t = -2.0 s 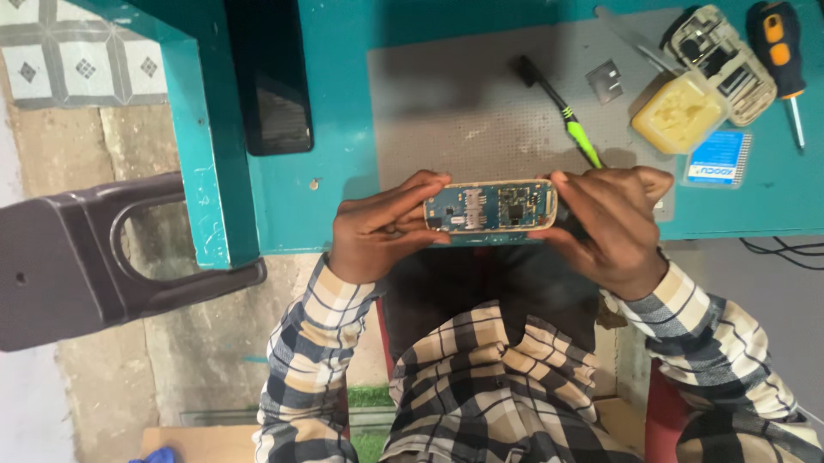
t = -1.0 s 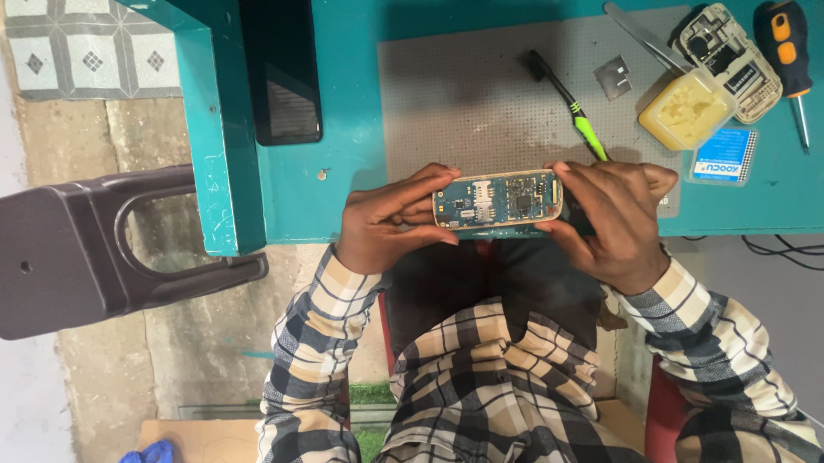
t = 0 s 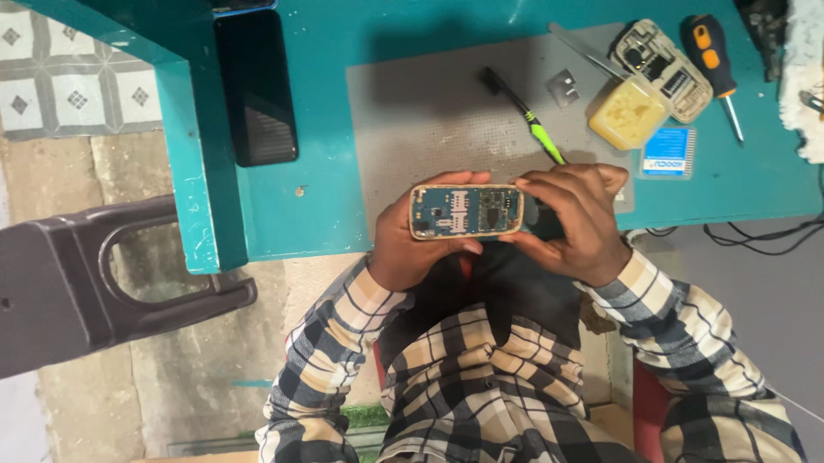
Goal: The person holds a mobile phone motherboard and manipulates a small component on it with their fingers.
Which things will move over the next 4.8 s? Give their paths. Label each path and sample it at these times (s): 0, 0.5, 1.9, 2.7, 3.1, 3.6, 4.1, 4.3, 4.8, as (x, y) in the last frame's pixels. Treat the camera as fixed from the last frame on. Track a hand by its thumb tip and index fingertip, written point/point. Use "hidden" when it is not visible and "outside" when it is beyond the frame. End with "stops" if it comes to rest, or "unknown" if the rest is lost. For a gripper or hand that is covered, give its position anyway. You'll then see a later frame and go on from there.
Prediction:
phone motherboard in beige frame: (466, 212) (450, 201) (438, 189) (456, 193) (457, 196) (456, 198) (461, 198) stops
small metal shield plate: (563, 87) (563, 87) hidden (529, 192) (488, 207) (475, 205) (478, 206) (483, 207) (483, 212)
yellow flux container: (628, 113) (628, 114) (751, 152) stops
left hand: (476, 246)/(467, 175) (460, 234)/(446, 164) (437, 219)/(438, 148) (464, 228)/(457, 161) (467, 227)/(458, 161) (465, 231)/(457, 165) (470, 230)/(461, 166) (471, 232)/(465, 167) (470, 235)/(469, 167)
right hand: (499, 237)/(525, 181) (593, 153)/(669, 89) (585, 120)/(562, 87) (541, 198)/(555, 190) (498, 213)/(519, 227) (489, 230)/(482, 213) (484, 225)/(481, 200) (489, 227)/(489, 184) (488, 229)/(486, 182)

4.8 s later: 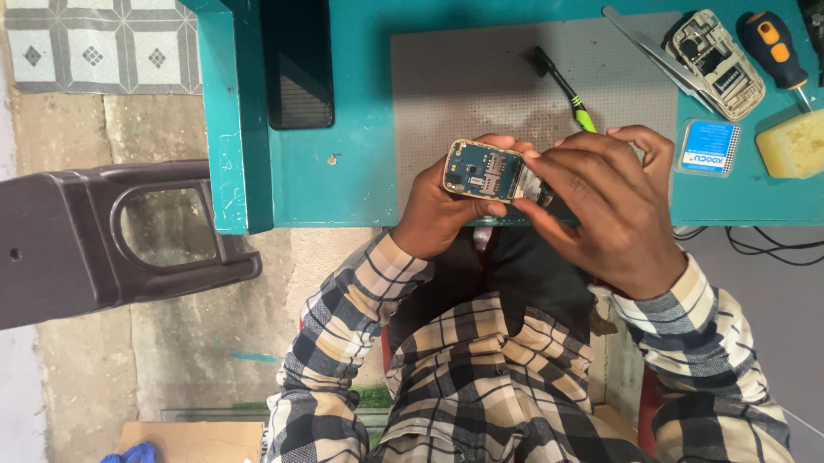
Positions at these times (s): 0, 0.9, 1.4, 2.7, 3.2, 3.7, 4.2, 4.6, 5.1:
phone motherboard in beige frame: (498, 174) (509, 185) (515, 195) (516, 197) (513, 192) (509, 189) (509, 186) (506, 181) (500, 170)
small metal shield plate: (527, 184) (532, 199) (536, 208) (536, 211) (534, 206) (532, 200) (534, 199) (537, 196) (535, 176)
left hand: (503, 209)/(506, 141) (509, 221)/(521, 152) (515, 232)/(530, 166) (515, 235)/(531, 171) (515, 227)/(528, 166) (513, 226)/(522, 160) (513, 220)/(521, 158) (511, 219)/(516, 150) (508, 203)/(503, 135)
right hand: (522, 204)/(530, 153) (539, 232)/(541, 182) (539, 238)/(544, 187) (537, 241)/(542, 191) (535, 236)/(543, 187) (533, 222)/(549, 179) (533, 219)/(548, 177) (540, 218)/(542, 184) (548, 188)/(558, 174)

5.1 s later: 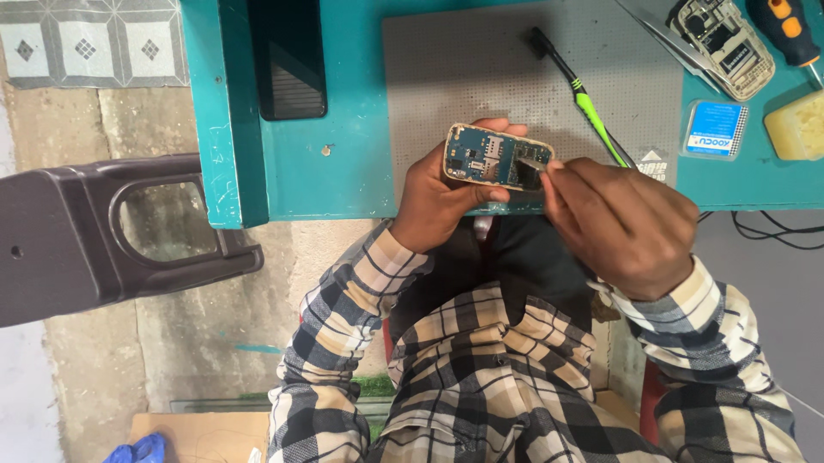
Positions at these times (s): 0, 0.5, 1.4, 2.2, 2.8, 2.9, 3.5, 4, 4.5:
phone motherboard in beige frame: (498, 158) (499, 158) (501, 165) (499, 164) (490, 159) (490, 154) (493, 149) (502, 159) (513, 178)
small metal shield plate: (533, 165) (523, 152) (525, 164) (523, 168) (517, 175) (513, 172) (512, 176) (516, 187) (523, 205)
left hand: (506, 193)/(501, 122) (509, 192)/(501, 124) (509, 200)/(508, 129) (508, 201)/(506, 131) (498, 191)/(502, 120) (485, 177)/(498, 118) (490, 173)/(497, 115) (497, 191)/(507, 150) (507, 206)/(518, 174)
right hand: (548, 176)/(558, 162) (527, 179)/(527, 166) (526, 198)/(531, 178) (534, 201)/(523, 184) (532, 215)/(524, 169) (530, 221)/(520, 166) (519, 219)/(512, 162) (528, 219)/(519, 174) (529, 226)/(530, 187)

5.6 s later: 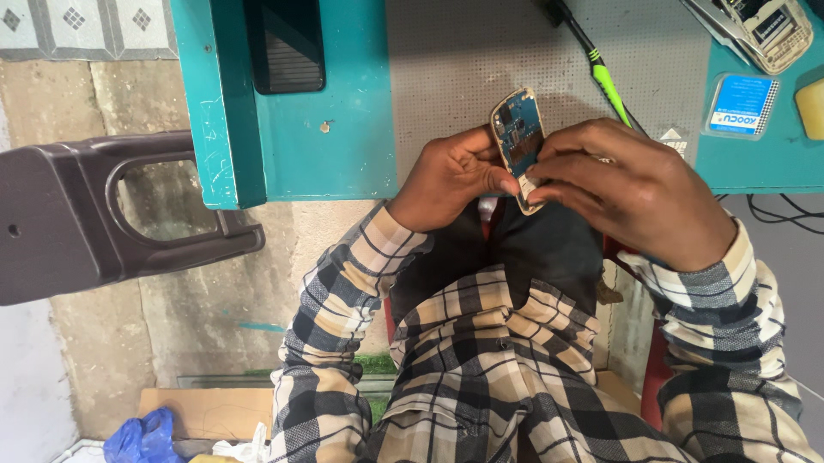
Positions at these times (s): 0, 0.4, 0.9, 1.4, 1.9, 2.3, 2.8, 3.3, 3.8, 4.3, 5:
phone motherboard in beige frame: (523, 150) (519, 146) (514, 144) (514, 152) (507, 143) (506, 143) (499, 124) stops
small metal shield plate: (529, 185) (525, 181) (526, 170) (524, 176) (522, 168) (522, 168) (522, 147) (523, 139) stops
left hand: (513, 183)/(528, 147) (512, 179)/(523, 145) (512, 177)/(522, 144) (514, 183)/(524, 151) (508, 173)/(519, 129) (507, 173)/(519, 128) (498, 155)/(507, 118) (500, 154)/(504, 97) (499, 159)/(512, 115) (499, 158)/(512, 119) (494, 156)/(499, 135)
right hand: (542, 205)/(537, 172) (550, 197)/(533, 171) (546, 175)/(548, 128) (540, 169)/(545, 150) (548, 172)/(537, 144) (547, 178)/(536, 142) (522, 169)/(548, 136) (516, 159)/(554, 128) stops

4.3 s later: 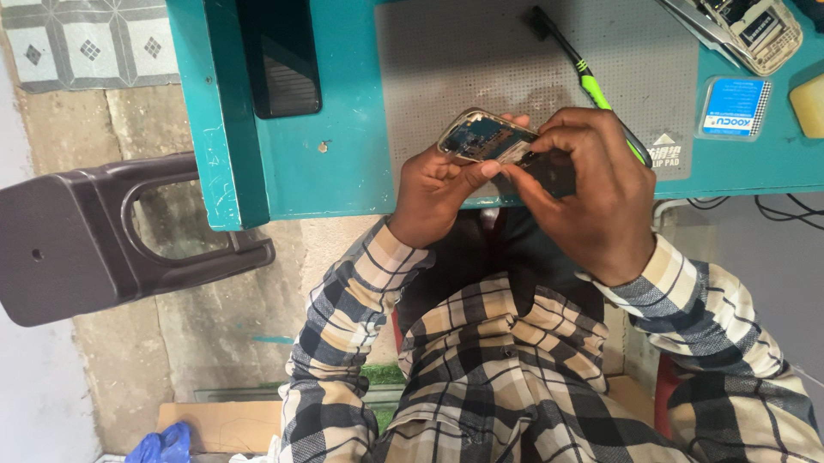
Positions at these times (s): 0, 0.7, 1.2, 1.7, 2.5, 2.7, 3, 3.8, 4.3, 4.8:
left hand: (493, 168)/(504, 129) (488, 166)/(494, 144) (489, 169)/(500, 136) (488, 171)/(499, 132) (489, 168)/(503, 133) (491, 166)/(504, 131) (493, 166)/(509, 130) (490, 167)/(496, 154) (491, 165)/(491, 160) (481, 158)/(492, 141)
right hand: (508, 164)/(546, 141) (508, 165)/(546, 136) (506, 170)/(539, 145) (504, 172)/(542, 154) (507, 164)/(535, 147) (509, 161)/(532, 145) (507, 158)/(530, 145) (505, 163)/(537, 139) (504, 165)/(544, 131) (509, 163)/(532, 129)

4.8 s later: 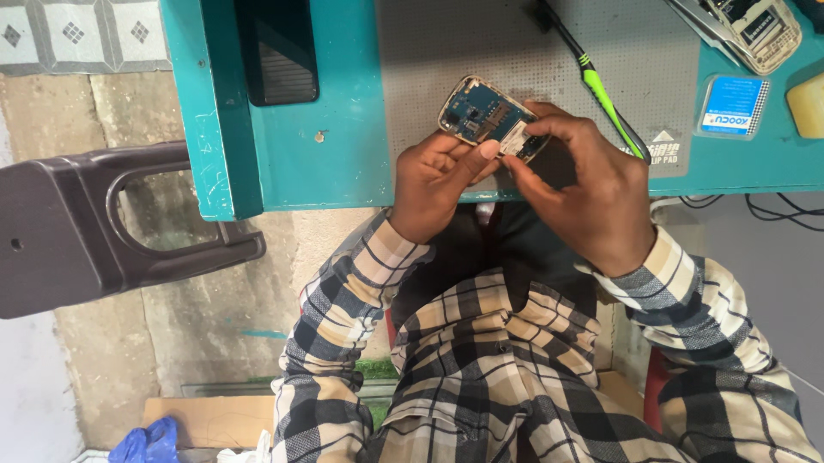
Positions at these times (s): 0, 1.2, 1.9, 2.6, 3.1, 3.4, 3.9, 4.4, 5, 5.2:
phone motherboard in beige frame: (493, 121) (495, 120) (503, 126) (518, 151) (513, 145) (512, 143) (505, 131) (506, 130) (502, 125) (501, 124)
small metal shield plate: (515, 139) (511, 147) (513, 155) (524, 181) (523, 181) (522, 183) (524, 176) (543, 130) (532, 107) hidden
left hand: (484, 152)/(494, 135) (483, 136)/(503, 126) (488, 140)/(509, 132) (502, 158)/(522, 155) (499, 152)/(517, 148) (497, 152)/(517, 143) (491, 145)/(507, 126) (488, 141)/(505, 123) (486, 135)/(505, 121) (484, 134)/(503, 117)
right hand: (513, 157)/(539, 123) (520, 173)/(530, 128) (523, 184)/(519, 137) (528, 197)/(540, 161) (531, 196)/(548, 166) (528, 195)/(545, 167) (557, 185)/(537, 175) (597, 134)/(553, 121) (554, 132)/(533, 108) (548, 137)/(531, 108)

